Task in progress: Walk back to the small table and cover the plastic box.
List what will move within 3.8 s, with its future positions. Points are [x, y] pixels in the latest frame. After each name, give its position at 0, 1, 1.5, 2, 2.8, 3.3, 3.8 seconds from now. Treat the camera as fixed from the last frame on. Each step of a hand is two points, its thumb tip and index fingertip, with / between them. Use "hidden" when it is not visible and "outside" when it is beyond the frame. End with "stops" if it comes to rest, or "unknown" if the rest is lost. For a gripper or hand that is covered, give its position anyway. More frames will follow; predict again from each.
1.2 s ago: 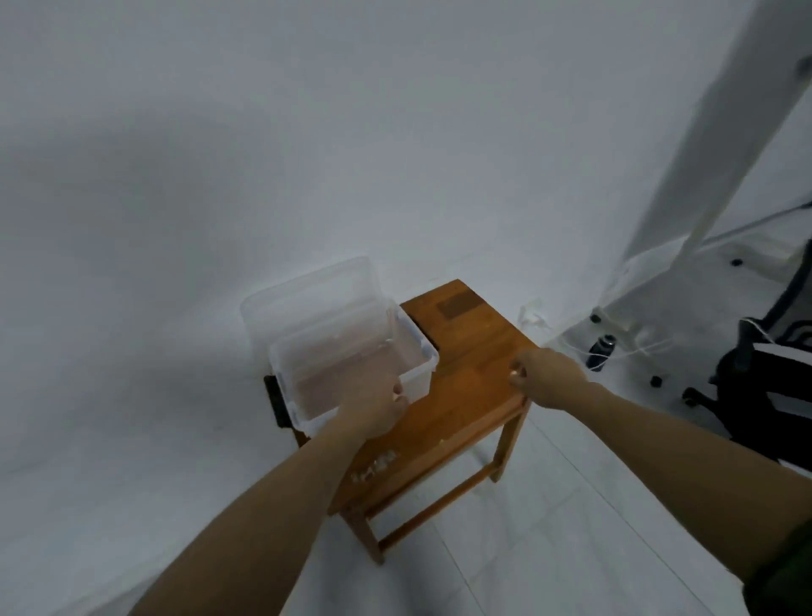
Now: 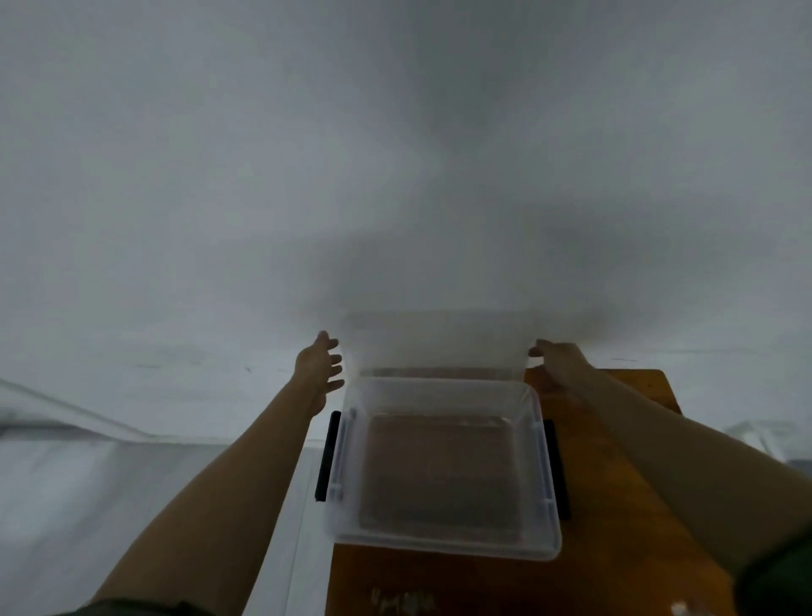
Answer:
clear plastic box lid: [435, 353] [444, 427] [442, 459] [442, 457] stops
left hand: [325, 335]/[339, 346] [325, 441]/[323, 446] [337, 498]/[322, 515] [348, 470]/[328, 482] [348, 455]/[338, 452] [346, 447]/[335, 449] [350, 451]/[341, 453]
right hand: [537, 345]/[527, 359] [553, 430]/[557, 413] [534, 474]/[546, 444] [530, 467]/[550, 448] [531, 467]/[547, 444] [526, 447]/[547, 445] [528, 445]/[547, 443]

